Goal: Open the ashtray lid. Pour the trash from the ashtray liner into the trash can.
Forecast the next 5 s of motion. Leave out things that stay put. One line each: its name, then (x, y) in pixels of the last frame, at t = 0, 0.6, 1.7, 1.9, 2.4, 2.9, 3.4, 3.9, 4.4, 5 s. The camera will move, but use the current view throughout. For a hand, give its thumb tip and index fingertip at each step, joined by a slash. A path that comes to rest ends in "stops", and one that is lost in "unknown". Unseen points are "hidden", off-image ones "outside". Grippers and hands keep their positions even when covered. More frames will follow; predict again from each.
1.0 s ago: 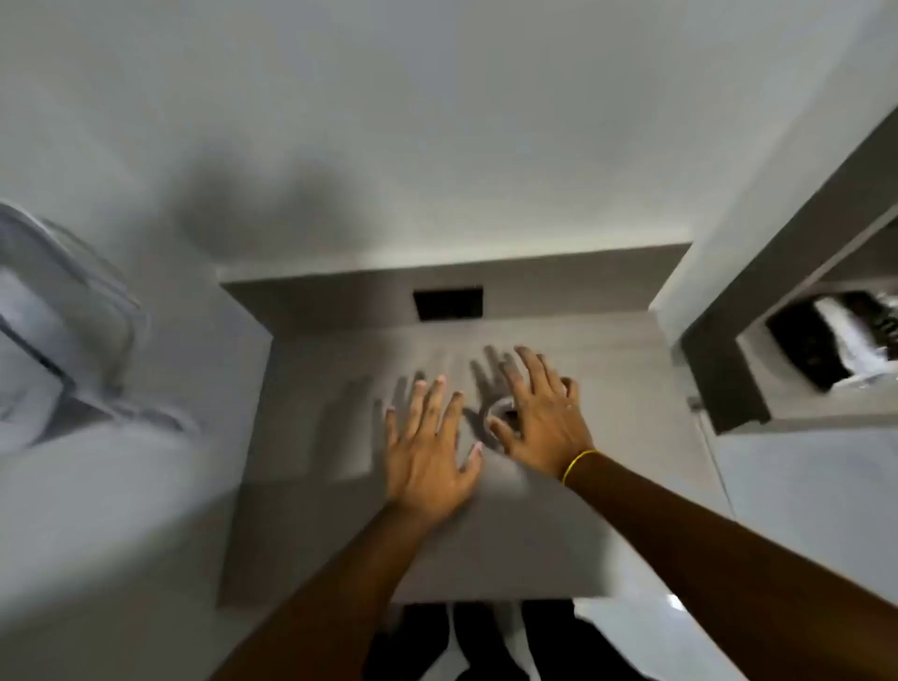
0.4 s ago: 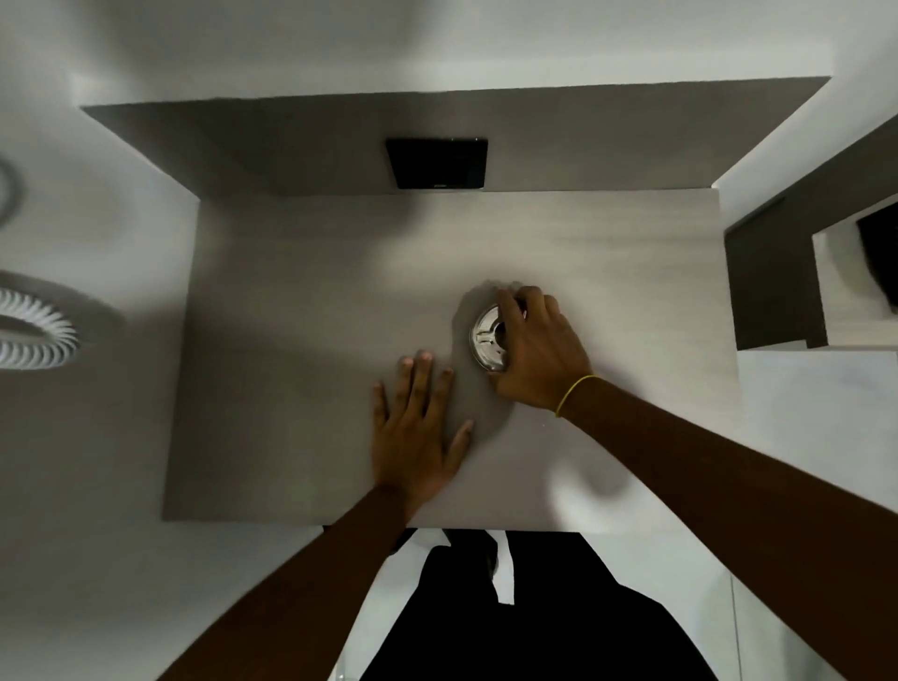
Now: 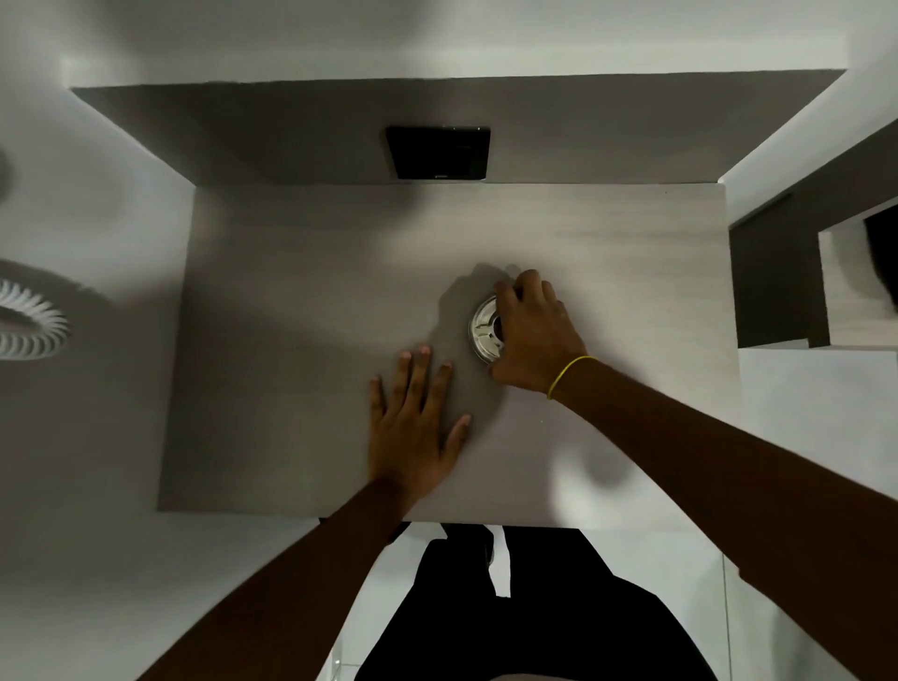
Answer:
shiny metal ashtray lid: (497, 329) (529, 322) (584, 339) (617, 341) stops
round metal ashtray liner bowl: hidden (504, 330) (504, 330) (509, 331) (491, 358) (323, 554) (335, 525) hidden hidden (369, 506)
left hand: (464, 414)/(440, 359) (463, 414)/(439, 360) (462, 414)/(439, 363) (460, 413)/(439, 364) (449, 420)/(426, 375) (353, 651)/(323, 611) (387, 662)/(360, 636) (401, 654)/(378, 625) (403, 652)/(386, 621) (388, 651)/(377, 620)
right hand: (498, 370)/(503, 303) (518, 366)/(541, 288) (562, 329)/(583, 286) (531, 315)/(533, 294) (517, 337)/(503, 327) (343, 561)/(321, 527) (361, 522)/(303, 532) (369, 510)/(329, 520) (366, 507)/(331, 518) (376, 513)/(365, 496)

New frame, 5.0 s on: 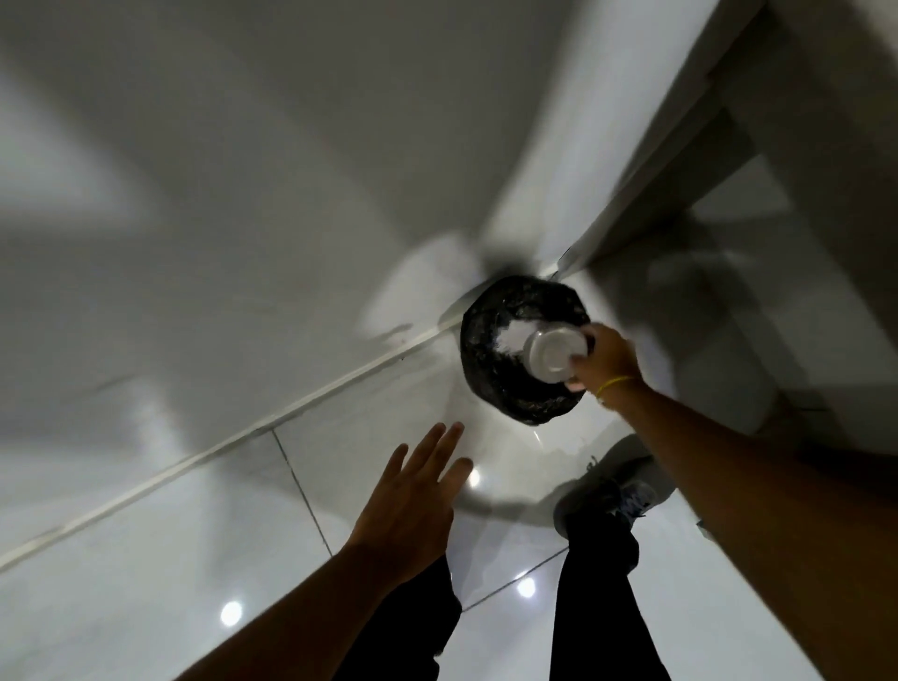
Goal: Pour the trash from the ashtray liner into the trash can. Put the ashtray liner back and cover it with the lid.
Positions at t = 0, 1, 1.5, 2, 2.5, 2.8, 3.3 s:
round metal ashtray liner bowl: (556, 352) outside outside outside stops
left hand: (447, 494)/(469, 451) outside outside outside outside outside outside
right hand: (576, 367)/(577, 340) outside outside outside outside outside outside

